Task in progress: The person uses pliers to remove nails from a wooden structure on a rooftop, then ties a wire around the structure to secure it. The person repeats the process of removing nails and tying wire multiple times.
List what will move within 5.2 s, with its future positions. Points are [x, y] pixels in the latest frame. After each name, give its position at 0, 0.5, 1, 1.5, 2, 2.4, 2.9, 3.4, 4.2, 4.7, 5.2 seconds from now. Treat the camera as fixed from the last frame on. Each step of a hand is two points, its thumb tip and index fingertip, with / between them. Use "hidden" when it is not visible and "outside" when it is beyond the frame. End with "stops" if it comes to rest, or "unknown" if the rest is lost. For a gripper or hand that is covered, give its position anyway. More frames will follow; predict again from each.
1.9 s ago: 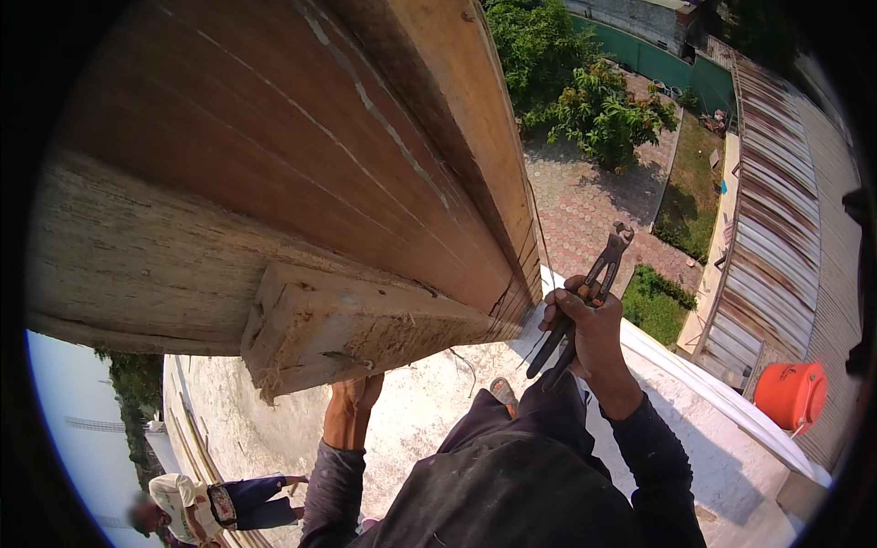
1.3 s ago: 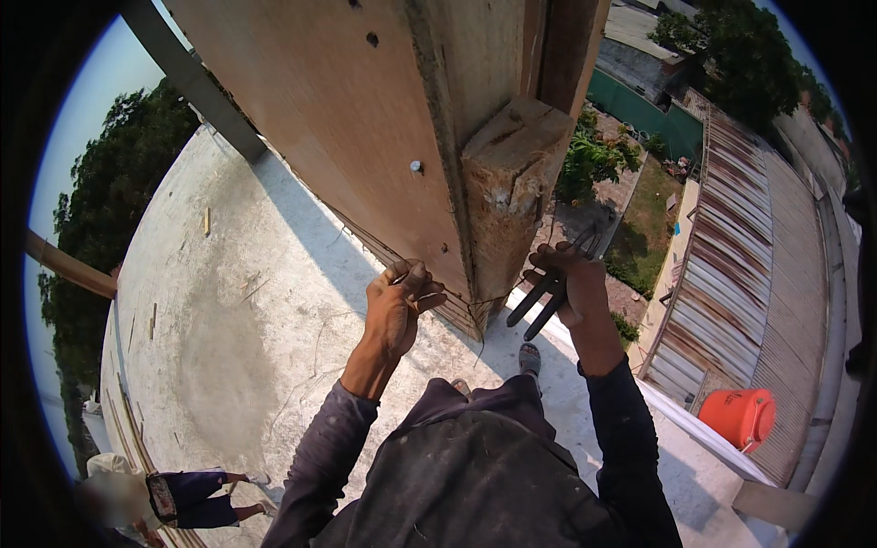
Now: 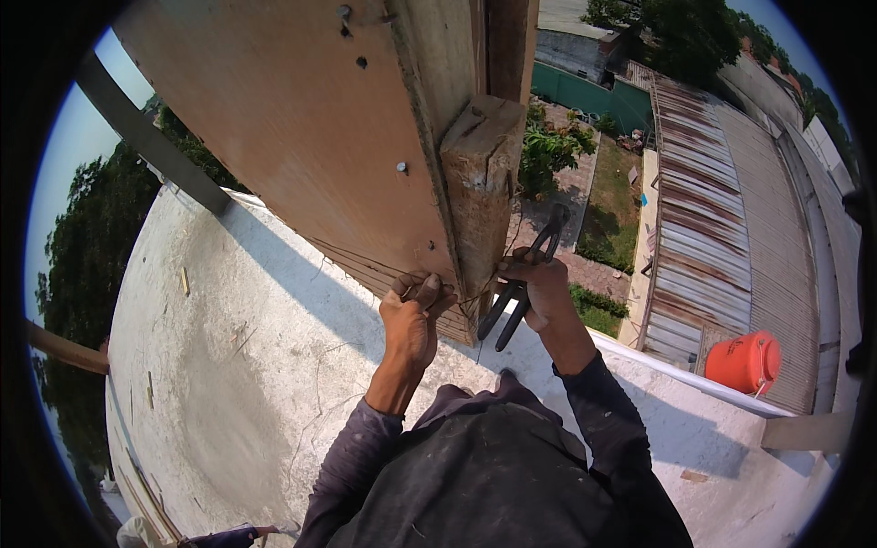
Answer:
black pincer pliers: [528, 274] [544, 274] [522, 298] [499, 299] [515, 297] [498, 292] [459, 311] [461, 316] [539, 347] [577, 382] [541, 451]
long dark binding wire: [459, 299] [469, 297] [458, 302] [449, 303] [459, 298] [451, 300] [436, 298] [428, 300] [492, 328] stops
left hand: [434, 277]/[431, 277] [430, 282]/[428, 281] [432, 284]/[429, 284] [431, 290]/[429, 295] [434, 281]/[434, 283] [433, 292]/[433, 290] [407, 319]/[409, 317] [376, 287]/[383, 295] [365, 284]/[374, 281] [371, 286]/[378, 288] [340, 274]/[363, 265]
right hand: [505, 264]/[512, 256] [492, 275]/[500, 270] [489, 294]/[494, 285] [491, 296]/[495, 284] [485, 293]/[489, 291] [485, 292]/[489, 287] [491, 287]/[493, 281] [487, 288]/[491, 287] [484, 298]/[495, 304] [552, 353]/[553, 361] [534, 437]/[532, 443]

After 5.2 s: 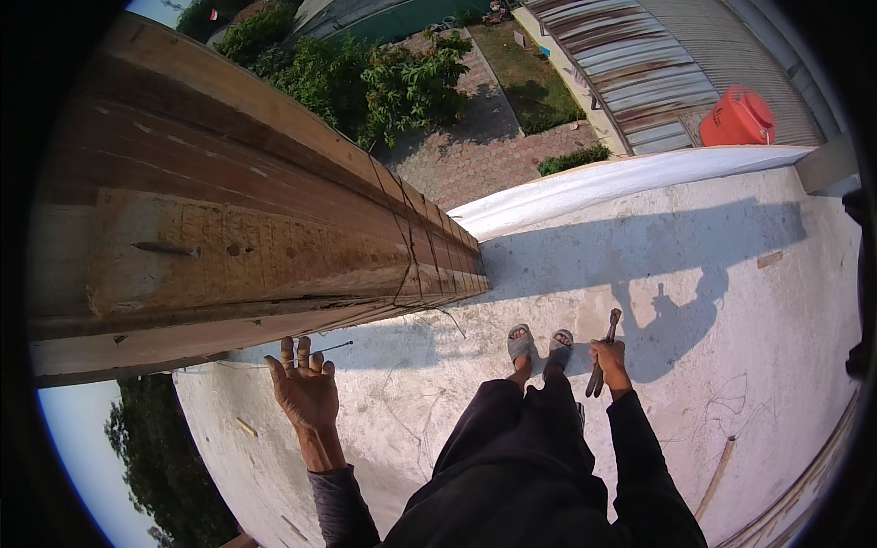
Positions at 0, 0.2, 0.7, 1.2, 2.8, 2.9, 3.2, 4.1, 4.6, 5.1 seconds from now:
black pincer pliers: [603, 355] [604, 361] [607, 344] [624, 354] stops
short thin tie wire: hidden hidden hidden hidden [641, 281] [641, 281] [642, 277] [645, 375] [651, 352] [727, 369]
left hand: [268, 364]/[285, 336] [321, 396]/[334, 350] [498, 428]/[491, 421] [547, 417]/[530, 403] [557, 397]/[549, 384] [558, 396]/[550, 382] [562, 393]/[557, 378] [618, 377]/[618, 374] [653, 344]/[650, 346] [729, 364]/[728, 360]
right hand: [592, 340]/[594, 346] [593, 356]/[599, 363] [593, 355]/[594, 356] [617, 359]/[622, 356] [632, 289]/[635, 291] [635, 285]/[638, 288] [639, 277]/[641, 278] [646, 375]/[643, 381] [665, 353]/[661, 353] [734, 368]/[728, 370]

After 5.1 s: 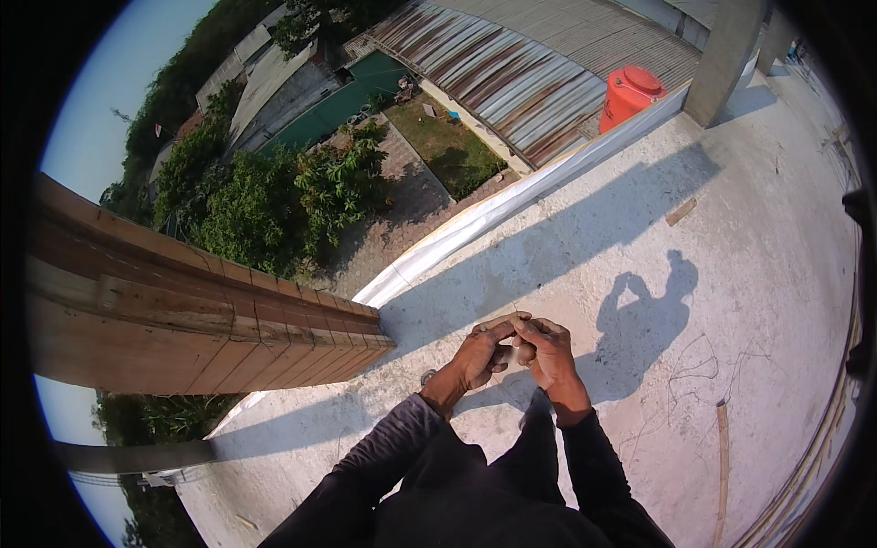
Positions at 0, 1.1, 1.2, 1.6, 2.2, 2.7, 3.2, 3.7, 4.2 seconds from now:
short thin tie wire: [515, 329] [381, 433] [373, 422] [396, 386] [358, 351] [360, 387] [359, 374] [367, 381] [376, 393]
left hand: [514, 323]/[527, 320] [254, 421]/[264, 415] [246, 430]/[254, 422] [274, 437]/[279, 431] [300, 347]/[323, 335] [278, 337]/[296, 329] [231, 347]/[238, 341] [234, 351]/[243, 346] [265, 348]/[277, 343]
right hand: [521, 324]/[520, 330] [531, 385]/[528, 375] [541, 344]/[535, 338] [561, 264]/[561, 243] [395, 390]/[397, 369] [405, 402]/[403, 388] [520, 348]/[516, 374] [517, 362]/[511, 353] [497, 343]/[477, 330]

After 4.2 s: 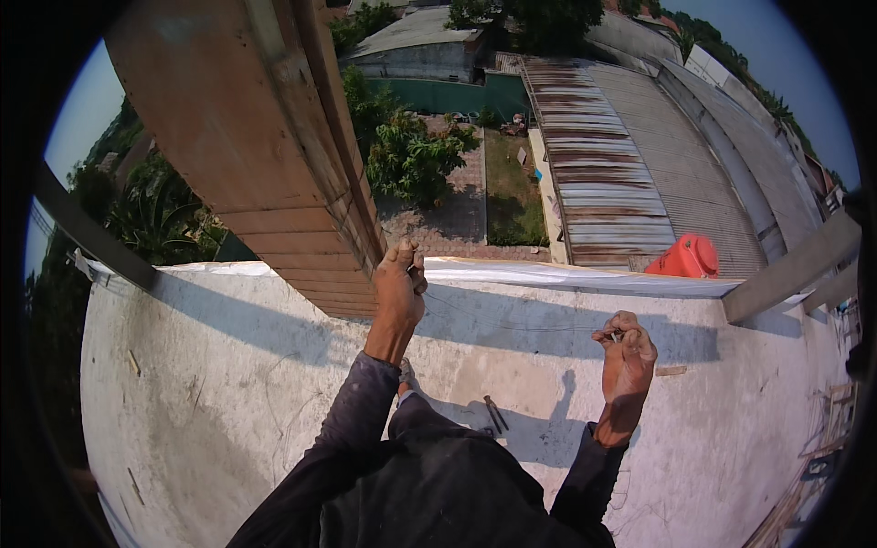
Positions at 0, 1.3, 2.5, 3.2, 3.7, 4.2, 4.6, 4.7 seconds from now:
long dark binding wire: [333, 208] [333, 208] [333, 208] [333, 208] [333, 208] [333, 208] [358, 199] [361, 199]
short thin tie wire: [514, 327] [482, 333] [446, 317] [424, 283] [356, 226] [360, 208] [365, 197] [365, 198]
left hand: [406, 240]/[417, 245] [456, 272]/[467, 283] [389, 274]/[400, 276] [381, 293]/[384, 286] [327, 237]/[328, 236] [343, 208]/[350, 212] [346, 193]/[356, 198] [345, 194]/[356, 200]
right hand: [628, 332]/[613, 324] [483, 308]/[485, 303] [481, 325]/[474, 320] [465, 263]/[464, 267] [389, 194]/[384, 202] [372, 198]/[373, 200] stops

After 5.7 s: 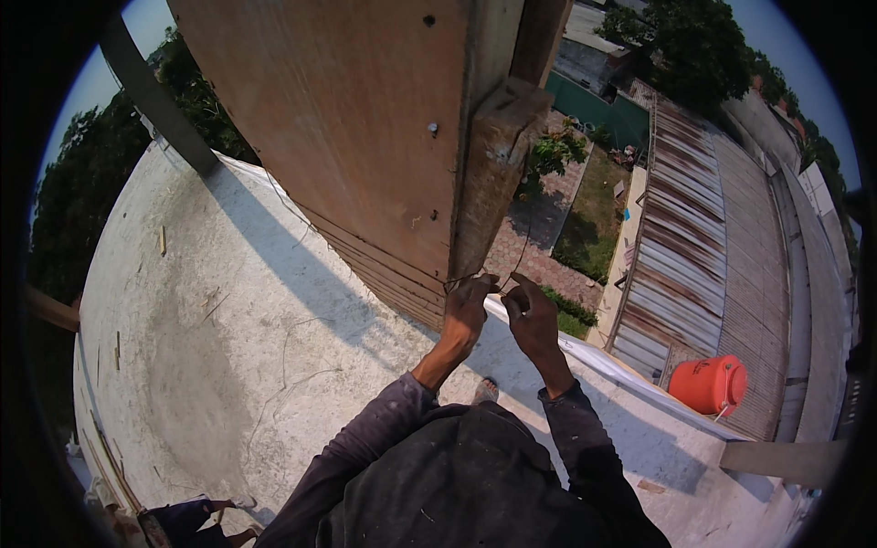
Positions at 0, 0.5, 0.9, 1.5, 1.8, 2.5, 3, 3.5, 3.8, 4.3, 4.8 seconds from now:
long dark binding wire: [502, 284] [505, 274] [509, 273] [515, 272] [518, 269] [528, 269] [535, 272] [545, 260] [550, 258] [549, 251] [547, 250]
short thin tie wire: [504, 293] [501, 288] [505, 285] [511, 285] [514, 282] [522, 284] [530, 279] [540, 276] [548, 274] [553, 269] [555, 265]
left hand: [484, 280]/[497, 285] [487, 273]/[502, 283] [494, 275]/[504, 286] [505, 288]/[508, 277] [505, 286]/[503, 272] [514, 287]/[513, 277] [519, 268]/[528, 269] [537, 253]/[537, 246] [543, 252]/[536, 233] [552, 246]/[537, 225] [548, 245]/[535, 225]
right hand: [505, 300]/[512, 275] [506, 297]/[509, 273] [512, 292]/[512, 272] [525, 284]/[522, 271] [523, 278]/[523, 266] [526, 284]/[529, 269] [541, 276]/[530, 279] [543, 275]/[536, 281] [546, 277]/[549, 289] [553, 281]/[561, 281] [552, 277]/[559, 282]

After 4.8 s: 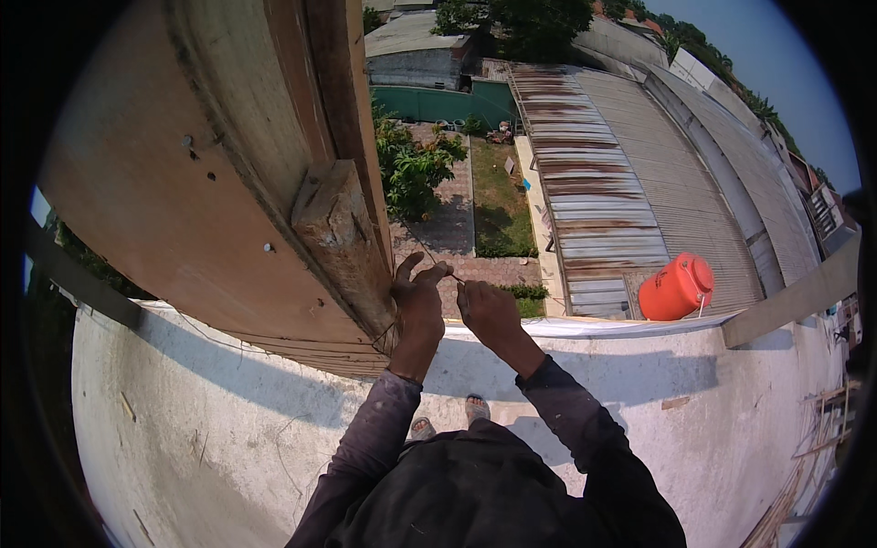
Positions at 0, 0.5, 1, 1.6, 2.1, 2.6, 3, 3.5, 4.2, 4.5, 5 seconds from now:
long dark binding wire: [445, 271] [441, 276] [441, 277] [448, 281] [439, 287] [442, 290] [441, 284] [444, 282] [453, 285] [446, 288] [433, 277]
short thin tie wire: [458, 281] [453, 286] [455, 346] [456, 299] [463, 352] [451, 302] [446, 301] [450, 297] [463, 311] [467, 332] [445, 323]
left hand: [442, 268]/[424, 255] [439, 272]/[429, 262] [435, 272]/[433, 260] [438, 279]/[424, 277] [433, 288]/[427, 279] [437, 291]/[422, 288] [439, 289]/[421, 275] [439, 283]/[428, 270] [450, 289]/[462, 287] [445, 294]/[457, 296] [444, 306]/[451, 300]
right hand: [461, 292]/[470, 293] [457, 288]/[463, 287] [460, 282]/[450, 295] [455, 294]/[458, 293] [453, 293]/[448, 304] [448, 296]/[453, 300] [447, 309]/[448, 306] [447, 299]/[446, 299] [466, 307]/[461, 311] [462, 318]/[458, 317] [420, 302]/[424, 294]

